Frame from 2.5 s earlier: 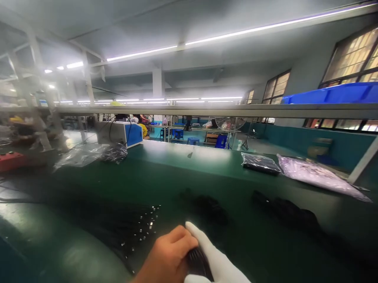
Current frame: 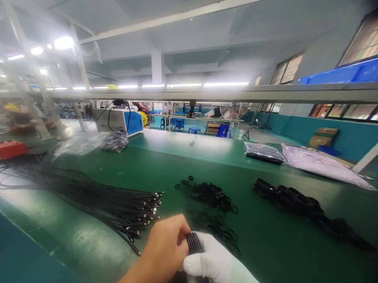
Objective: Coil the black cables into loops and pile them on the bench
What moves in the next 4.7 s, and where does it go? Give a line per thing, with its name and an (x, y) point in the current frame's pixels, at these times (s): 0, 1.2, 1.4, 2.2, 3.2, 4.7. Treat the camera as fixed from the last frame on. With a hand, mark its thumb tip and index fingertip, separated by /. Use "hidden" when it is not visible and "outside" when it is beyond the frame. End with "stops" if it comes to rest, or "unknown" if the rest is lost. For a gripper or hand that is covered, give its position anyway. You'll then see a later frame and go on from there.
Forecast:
black cable with metal plugs: (196, 250) (214, 238) (218, 236) (201, 237) (219, 234) (202, 234)
left hand: (184, 239)/(188, 238) (194, 216)/(193, 227) (201, 248)/(199, 246) (197, 257)/(208, 222) (196, 215)/(199, 206) (203, 234)/(196, 236)

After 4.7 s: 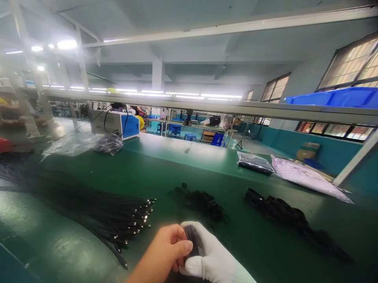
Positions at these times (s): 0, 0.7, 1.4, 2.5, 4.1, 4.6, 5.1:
black cable with metal plugs: (192, 244) (190, 243) (188, 242) (183, 234) hidden hidden hidden
black cable with metal plugs: hidden hidden hidden hidden hidden (124, 195) (197, 265)
left hand: (193, 243)/(186, 245) (192, 243)/(192, 246) (176, 235)/(189, 232) (185, 225)/(187, 220) (153, 215)/(157, 213) (136, 184)/(135, 182) (181, 221)/(187, 225)
right hand: (186, 269)/(182, 234) (182, 268)/(181, 238) (182, 273)/(174, 235) (189, 246)/(177, 237) unknown

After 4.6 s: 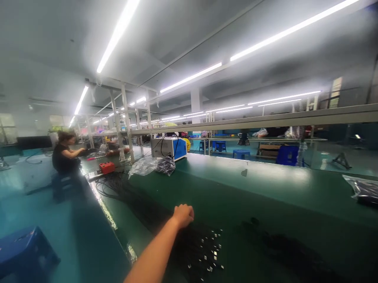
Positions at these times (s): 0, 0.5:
black cable with metal plugs: (187, 223) outside
left hand: (197, 213)/(195, 209) outside

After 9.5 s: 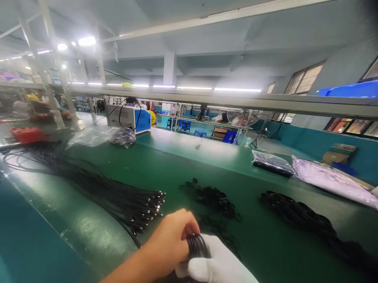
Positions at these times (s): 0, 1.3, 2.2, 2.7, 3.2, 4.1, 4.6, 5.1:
black cable with metal plugs: (197, 248) (195, 250) (226, 229) (224, 226) (224, 229) (230, 243) (218, 242) (204, 224)
black elastic band: hidden hidden (192, 208) (203, 225) (205, 234) (204, 239) hidden hidden
left hand: (190, 243)/(198, 237) (182, 239)/(189, 238) (193, 216)/(193, 213) (212, 223)/(201, 230) unknown
right hand: (189, 268)/(181, 261) (187, 264)/(179, 252) (216, 218)/(214, 214) (223, 228)/(211, 220) (217, 249)/(207, 221) (216, 251)/(211, 234) (227, 251)/(200, 230) (205, 230)/(196, 219)

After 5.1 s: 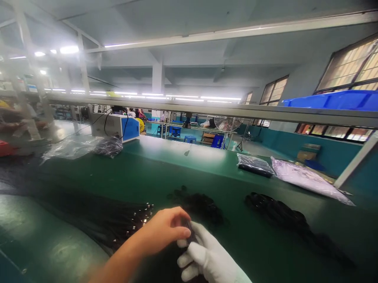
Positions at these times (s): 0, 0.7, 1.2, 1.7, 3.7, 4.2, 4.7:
black cable with metal plugs: (189, 234) (189, 245) (187, 247) (183, 247) hidden hidden hidden
black cable with metal plugs: hidden hidden hidden hidden hidden (101, 200) (187, 250)
left hand: (187, 231)/(191, 223) (192, 247)/(185, 249) (178, 243)/(182, 240) (170, 237)/(184, 235) (157, 216)/(160, 216) (107, 189)/(108, 190) (170, 226)/(177, 220)
right hand: (190, 241)/(182, 229) (189, 270)/(182, 244) (186, 264)/(180, 240) (186, 274)/(174, 241) unknown

